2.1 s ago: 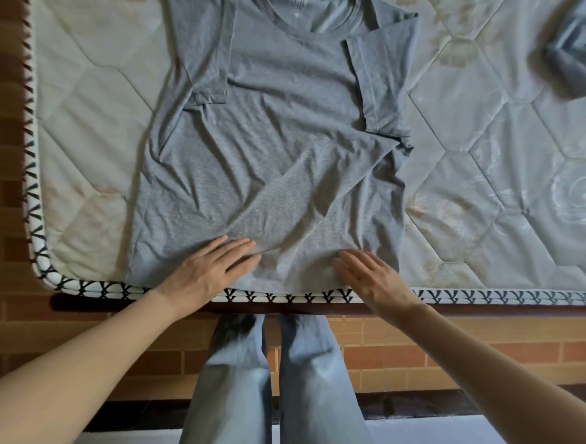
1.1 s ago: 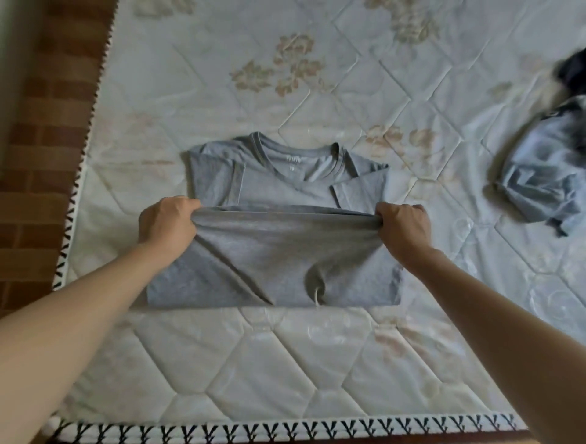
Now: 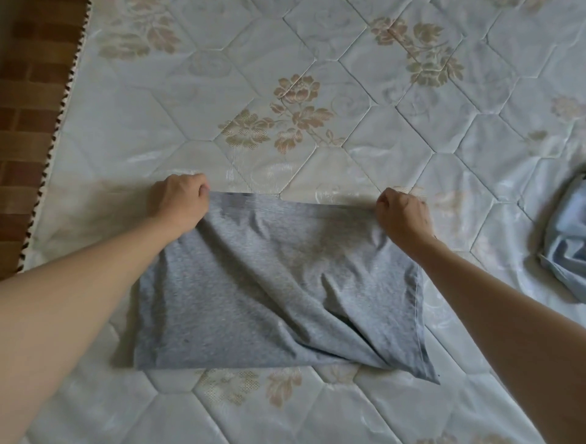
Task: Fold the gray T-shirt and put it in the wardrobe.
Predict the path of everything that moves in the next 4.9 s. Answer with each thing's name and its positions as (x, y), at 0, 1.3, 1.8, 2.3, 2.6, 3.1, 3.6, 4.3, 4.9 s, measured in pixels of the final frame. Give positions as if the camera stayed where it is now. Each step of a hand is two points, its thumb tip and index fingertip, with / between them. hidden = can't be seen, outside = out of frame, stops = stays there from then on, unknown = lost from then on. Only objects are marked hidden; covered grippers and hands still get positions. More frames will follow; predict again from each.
left hand: (198, 187)/(206, 189) (199, 200)/(188, 188) (154, 234)/(145, 238) (161, 220)/(144, 221) (170, 299)/(150, 295) (164, 360)/(158, 357) (133, 356)/(125, 364) (265, 301)/(266, 269) (280, 220)/(282, 207)
right hand: (389, 201)/(382, 205) (339, 202)/(347, 199) (399, 240)/(425, 238) (420, 230)/(421, 234) (401, 298)/(418, 290) (422, 346)/(424, 355) (457, 339)/(451, 345) (396, 281)/(398, 263) (365, 210)/(362, 206)

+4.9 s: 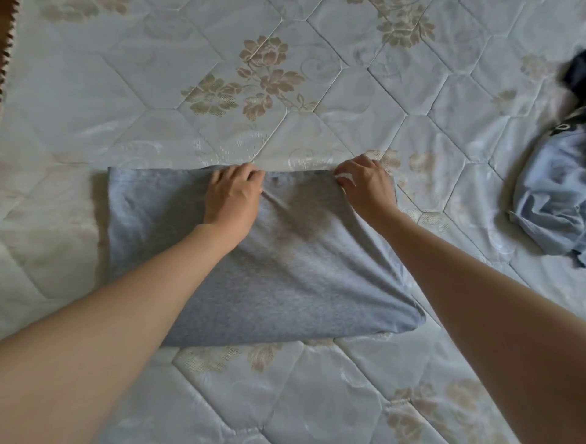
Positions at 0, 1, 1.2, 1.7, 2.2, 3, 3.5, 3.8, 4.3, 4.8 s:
gray T-shirt: (261, 256) (260, 257) (261, 257) (261, 253) (254, 237) (280, 281) (265, 245) (273, 125) outside (283, 321)
left hand: (253, 190)/(255, 177) (254, 173)/(244, 172) (253, 169)/(243, 170) (252, 169)/(257, 160) (371, 254)/(379, 239) (383, 227)/(381, 233) (325, 125)/(327, 139) outside unknown
right hand: (339, 175)/(337, 172) (325, 179)/(332, 172) (320, 182)/(331, 176) (349, 164)/(347, 158) (375, 256)/(392, 235) (365, 291)/(388, 294) (387, 228)/(396, 223) outside unknown

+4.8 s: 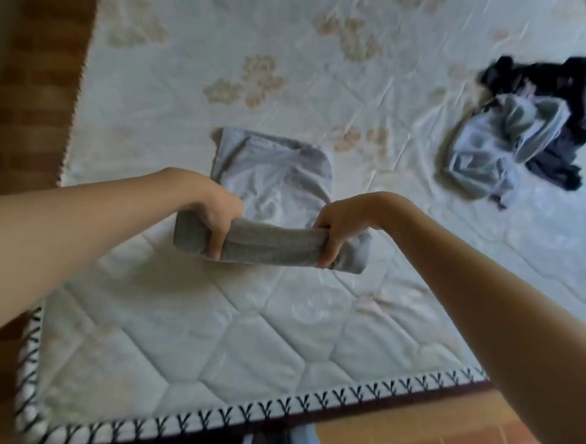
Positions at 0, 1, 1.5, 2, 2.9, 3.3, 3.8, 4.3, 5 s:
gray T-shirt: (273, 211) (270, 241) (268, 237) (269, 236) (271, 222) (277, 225) (274, 231) stops
left hand: (212, 263)/(220, 244) (238, 220)/(239, 209) (227, 195)/(224, 184) (231, 186)/(225, 176) (325, 251)/(332, 230) (331, 249)/(333, 221) (341, 259)/(340, 224) (288, 267)/(286, 240) (211, 224)/(194, 203)
right hand: (321, 272)/(316, 257) (315, 228)/(316, 220) (312, 197)/(315, 198) (315, 190)/(323, 192) (332, 247)/(327, 254) (321, 289)/(345, 304) (332, 284)/(335, 302) (290, 242)/(295, 224) (313, 245)/(328, 227)

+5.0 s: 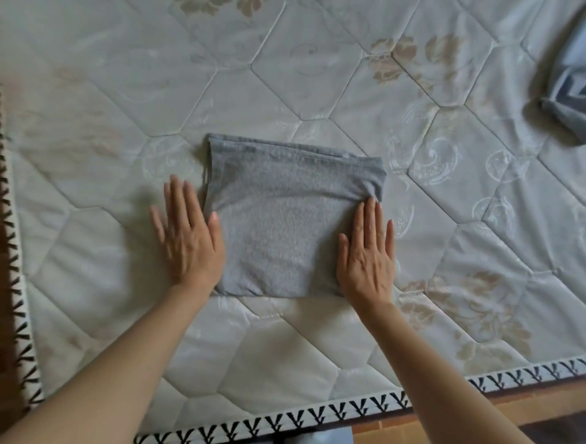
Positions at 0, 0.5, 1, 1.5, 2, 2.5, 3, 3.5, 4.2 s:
gray T-shirt: (288, 220) (288, 220) (288, 220) (288, 220) (287, 219) (284, 222) (233, 249) hidden hidden
left hand: (210, 212)/(185, 182) (295, 181)/(297, 147) (253, 162)/(253, 137) (175, 221)/(184, 214) (206, 302)/(238, 294) (288, 258)/(278, 256) (165, 242)/(168, 236) unknown
right hand: (347, 231)/(367, 203) (313, 185)/(317, 155) (355, 177)/(364, 148) (305, 165)/(319, 143) (287, 173)/(302, 153) (292, 186)/(294, 172) (290, 169)/(300, 152) unknown

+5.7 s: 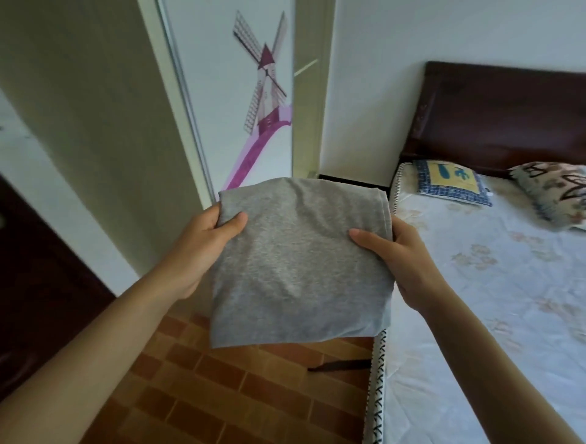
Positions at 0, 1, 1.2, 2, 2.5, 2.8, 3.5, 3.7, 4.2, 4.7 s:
gray T-shirt: (302, 264) (348, 133) (366, 109) (353, 70) (346, 66) (339, 54) (297, 42) (284, 38) (267, 34) (262, 61)
left hand: (247, 211)/(255, 205) (335, 104)/(339, 102) (353, 83)/(356, 81) (338, 53)/(341, 51) (332, 52)/(335, 51) (324, 41)/(327, 39) (282, 29)/(283, 27) (270, 24)/(270, 23) (254, 22)/(253, 22) (251, 55)/(248, 57)
right hand: (351, 231)/(351, 218) (376, 127)/(380, 125) (392, 103)/(394, 100) (370, 59)/(371, 56) (359, 59)/(358, 57) (349, 46)/(346, 44) (303, 32)/(299, 29) (291, 28)/(288, 26) (276, 36)/(271, 34) (270, 56)/(269, 53)

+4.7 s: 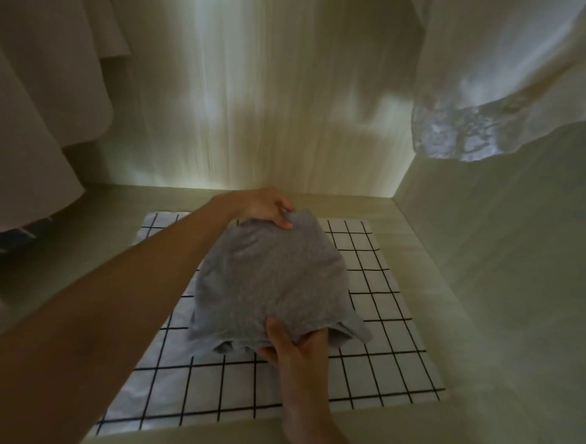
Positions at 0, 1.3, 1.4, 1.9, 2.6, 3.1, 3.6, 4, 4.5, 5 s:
gray T-shirt: (275, 282) (281, 284) (280, 283) (276, 290) (264, 281) (261, 308) (261, 307) (265, 301) (267, 303) (266, 311)
left hand: (293, 229)/(295, 225) (247, 277)/(219, 274) (245, 272)/(220, 268) (245, 271)/(231, 260) (216, 257)/(216, 258) (196, 309)/(189, 297) (187, 242)/(188, 278) (212, 266)/(215, 252) (199, 280)/(191, 254) (191, 314)/(181, 316)
right hand: (264, 313)/(307, 288) (318, 275)/(339, 277) (316, 274)/(335, 272) (311, 261)/(314, 262) (318, 259)/(310, 251) (328, 304)/(329, 295) (329, 248)/(322, 277) (322, 269)/(321, 245) (330, 276)/(332, 269) (332, 324)/(329, 302)

